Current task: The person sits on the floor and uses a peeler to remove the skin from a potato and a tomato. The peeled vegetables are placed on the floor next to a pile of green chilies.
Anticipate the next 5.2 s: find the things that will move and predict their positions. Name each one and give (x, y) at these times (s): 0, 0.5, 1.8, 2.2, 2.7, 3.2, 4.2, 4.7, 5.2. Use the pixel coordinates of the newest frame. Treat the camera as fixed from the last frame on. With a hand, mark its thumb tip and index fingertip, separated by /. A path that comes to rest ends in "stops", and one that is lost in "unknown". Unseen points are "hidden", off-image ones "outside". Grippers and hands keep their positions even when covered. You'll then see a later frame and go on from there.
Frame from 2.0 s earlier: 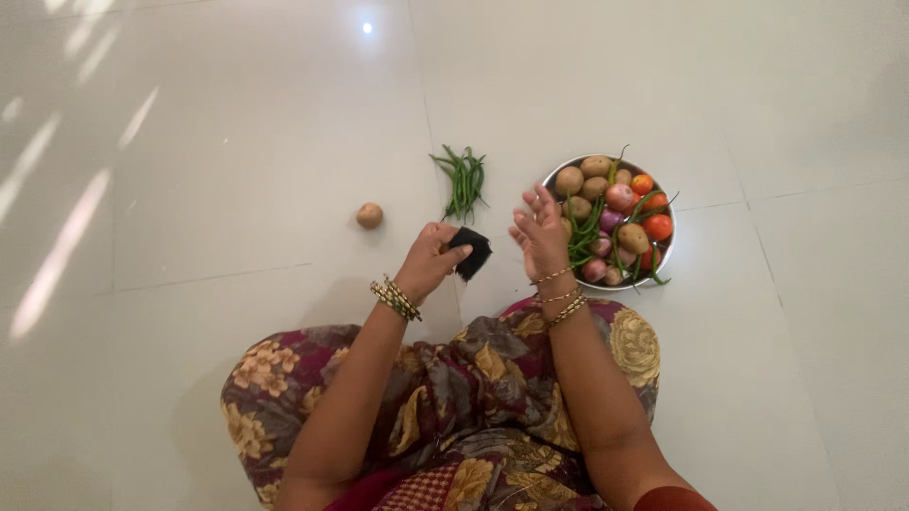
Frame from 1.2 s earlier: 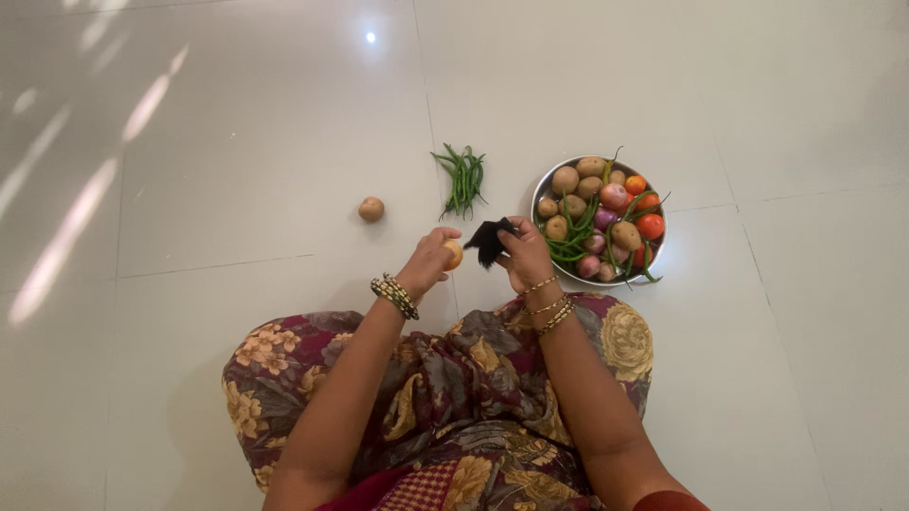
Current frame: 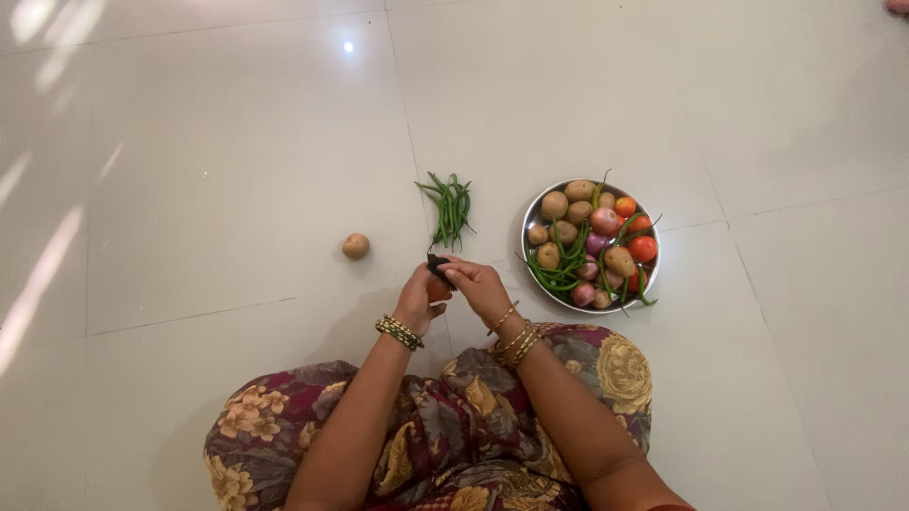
small black cloth: (438, 265) (464, 258) (474, 266) (482, 232) (457, 250) (486, 237) (467, 235) (448, 249) (452, 250)
yellow-orange tomato: (439, 287) (444, 274) (445, 255) (453, 263) (439, 249) (451, 257) (462, 261) (440, 249) (442, 251)
left hand: (432, 267)/(443, 268) (449, 269)/(445, 263) (436, 251)/(439, 240) (444, 256)/(448, 246) (433, 250)/(434, 240) (445, 253)/(447, 245) (457, 261)/(458, 246) (434, 245)/(436, 241) (442, 251)/(444, 240)
right hand: (448, 273)/(439, 268) (467, 264)/(464, 249) (479, 254)/(469, 252) (492, 237)/(493, 230) (450, 269)/(455, 262) (487, 238)/(491, 230) (477, 245)/(472, 238) (458, 259)/(453, 253) (463, 259)/(456, 252)

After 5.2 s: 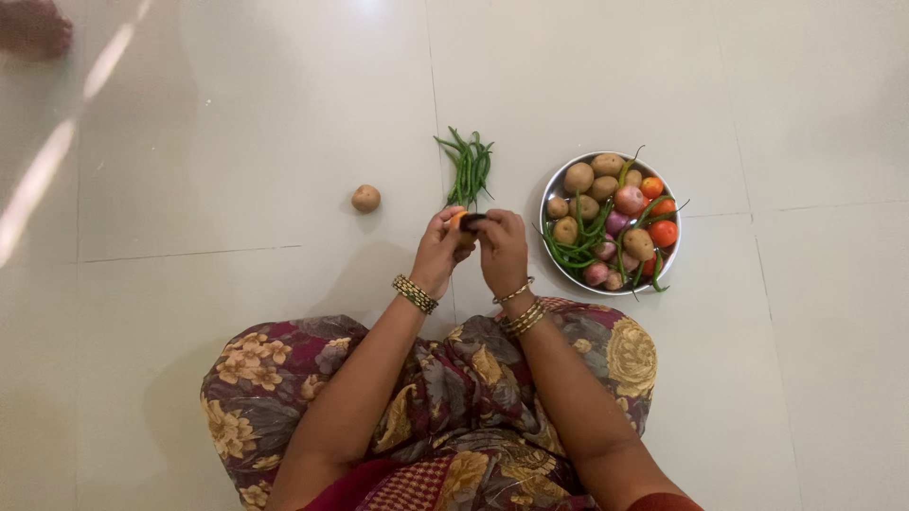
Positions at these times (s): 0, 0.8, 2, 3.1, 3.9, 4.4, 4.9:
small black cloth: (472, 221) (461, 226) (480, 224) (468, 220) (479, 224) (487, 218) (491, 214)

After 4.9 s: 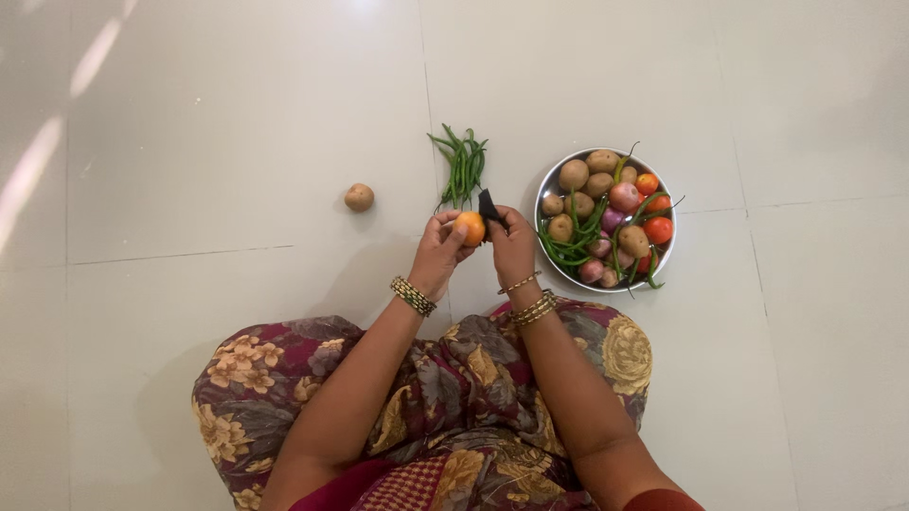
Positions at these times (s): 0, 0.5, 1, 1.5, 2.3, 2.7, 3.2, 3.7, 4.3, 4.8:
small black cloth: (489, 209) (464, 221) (484, 211) (476, 229) (456, 230) (461, 222) (481, 226) (486, 221) (469, 221) (469, 224)
yellow-orange tomato: (469, 227) (452, 221) (478, 240) (456, 220) (456, 218) (465, 246) (461, 223) (466, 228) (452, 228) (455, 225)
left hand: (462, 223)/(460, 215) (453, 220)/(454, 209) (480, 242)/(477, 222) (449, 219)/(451, 206) (446, 217)/(452, 211) (461, 227)/(469, 219) (458, 222)/(451, 212) (466, 229)/(462, 209) (451, 219)/(446, 216) (463, 225)/(462, 214)
right hand: (490, 219)/(486, 211) (475, 232)/(468, 224) (496, 221)/(493, 211) (481, 233)/(482, 224) (465, 241)/(460, 234) (477, 230)/(473, 223) (484, 225)/(478, 221) (492, 229)/(491, 222) (478, 234)/(473, 227) (484, 232)/(476, 223)

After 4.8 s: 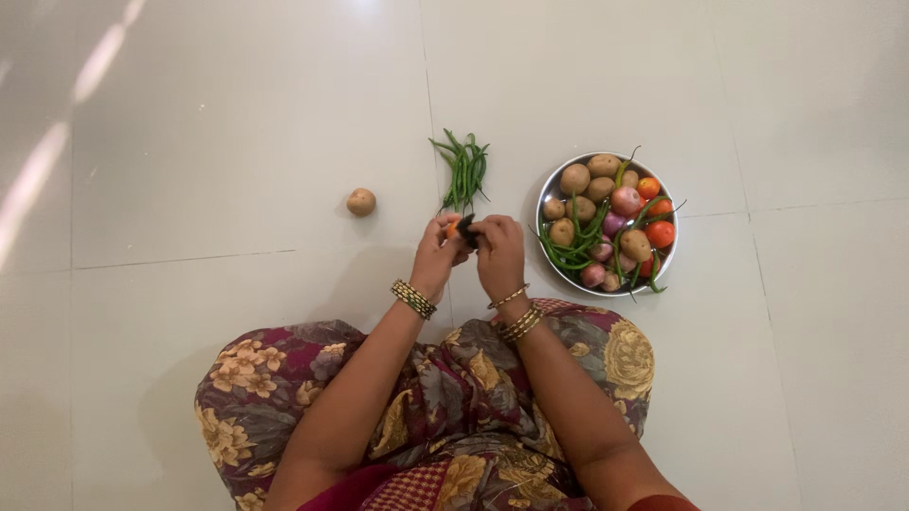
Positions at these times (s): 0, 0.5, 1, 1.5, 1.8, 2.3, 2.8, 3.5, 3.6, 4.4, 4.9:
small black cloth: (467, 229) (488, 213) (483, 231) (491, 221) (469, 233) (480, 212) (482, 229) (473, 236) (474, 236) (485, 234) (493, 225)
yellow-orange tomato: (453, 230) (471, 235) (459, 230) (467, 234) (454, 222) (470, 236) (455, 225) (459, 231) (460, 231) stops
right hand: (482, 236)/(474, 228) (493, 228)/(490, 219) (487, 238)/(486, 228) (491, 231)/(488, 223) (474, 239)/(470, 234) (490, 226)/(482, 219) (490, 232)/(493, 218) (482, 246)/(479, 224) (476, 250)/(478, 224) (489, 226)/(489, 223) (485, 227)/(488, 217)

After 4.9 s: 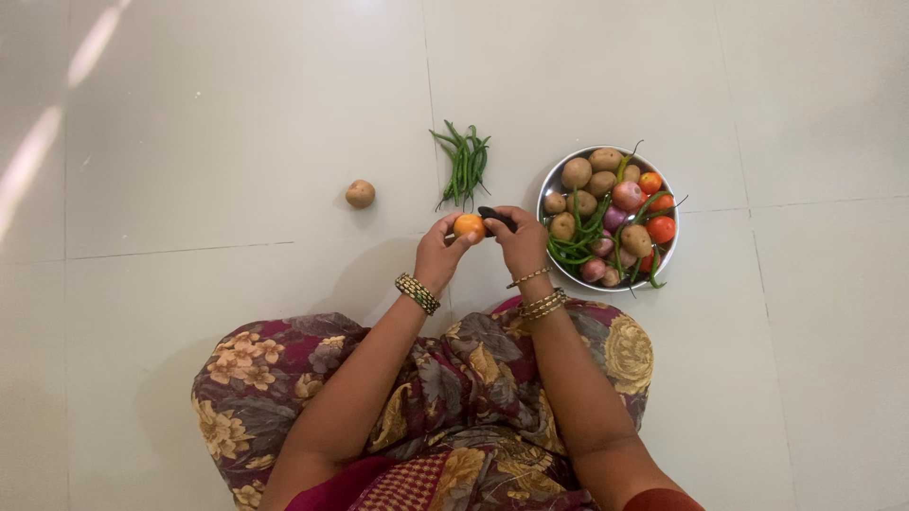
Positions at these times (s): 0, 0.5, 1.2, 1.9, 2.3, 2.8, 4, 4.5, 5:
small black cloth: (496, 219) (454, 229) (477, 226) (485, 221) (470, 222) (474, 220) (466, 218) (486, 218) (457, 229)
yellow-orange tomato: (469, 227) (460, 228) (454, 214) (462, 225) (457, 226) (463, 231) (463, 233) (465, 223) (449, 215)
left hand: (471, 234)/(461, 215) (468, 237)/(461, 216) (459, 226)/(446, 204) (468, 235)/(457, 213) (470, 238)/(460, 213) (472, 243)/(465, 211) (473, 244)/(464, 213) (464, 229)/(458, 210) (438, 215)/(436, 212)
right hand: (488, 221)/(490, 210) (463, 236)/(462, 225) (476, 226)/(478, 220) (483, 219)/(482, 212) (471, 230)/(473, 220) (477, 224)/(475, 216) (469, 229)/(468, 219) (484, 218)/(485, 211) (460, 242)/(458, 234)

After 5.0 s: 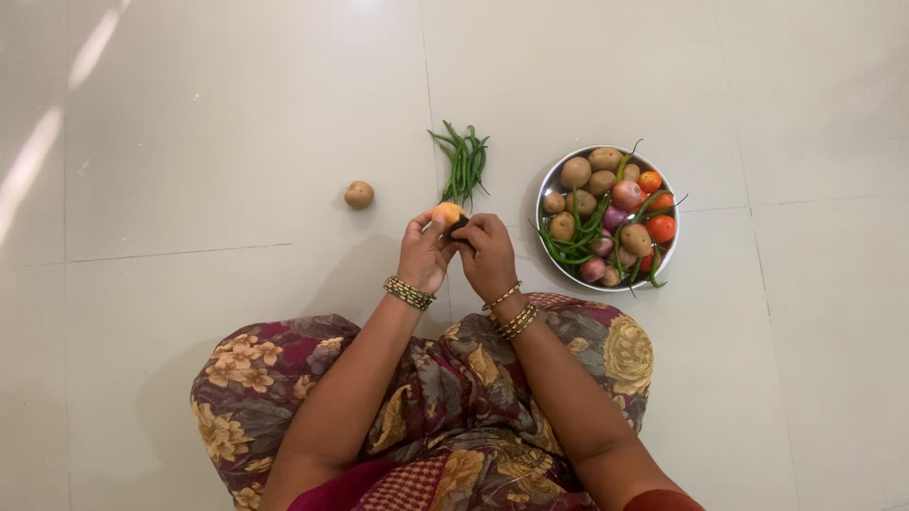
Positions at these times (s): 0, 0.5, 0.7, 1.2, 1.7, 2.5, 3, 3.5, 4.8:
small black cloth: (456, 229) (486, 212) (475, 218) (468, 218) (482, 212) (481, 212) (465, 214) (461, 217) (461, 225)
yellow-orange tomato: (449, 214) (469, 226) (460, 224) (461, 231) (471, 228) (467, 226) (453, 218) (449, 209) (458, 235)
left hand: (437, 215)/(436, 212) (472, 237)/(464, 210) (469, 238)/(459, 211) (468, 243)/(462, 214) (476, 246)/(465, 216) (474, 241)/(464, 215) (463, 227)/(452, 205) (441, 216)/(443, 200) (474, 241)/(468, 218)
right hand: (459, 241)/(458, 233) (489, 217)/(489, 210) (474, 223)/(475, 216) (473, 226)/(471, 216) (488, 215)/(484, 214) (484, 214)/(481, 208) (469, 225)/(467, 216) (461, 233)/(460, 226) (461, 237)/(462, 231)

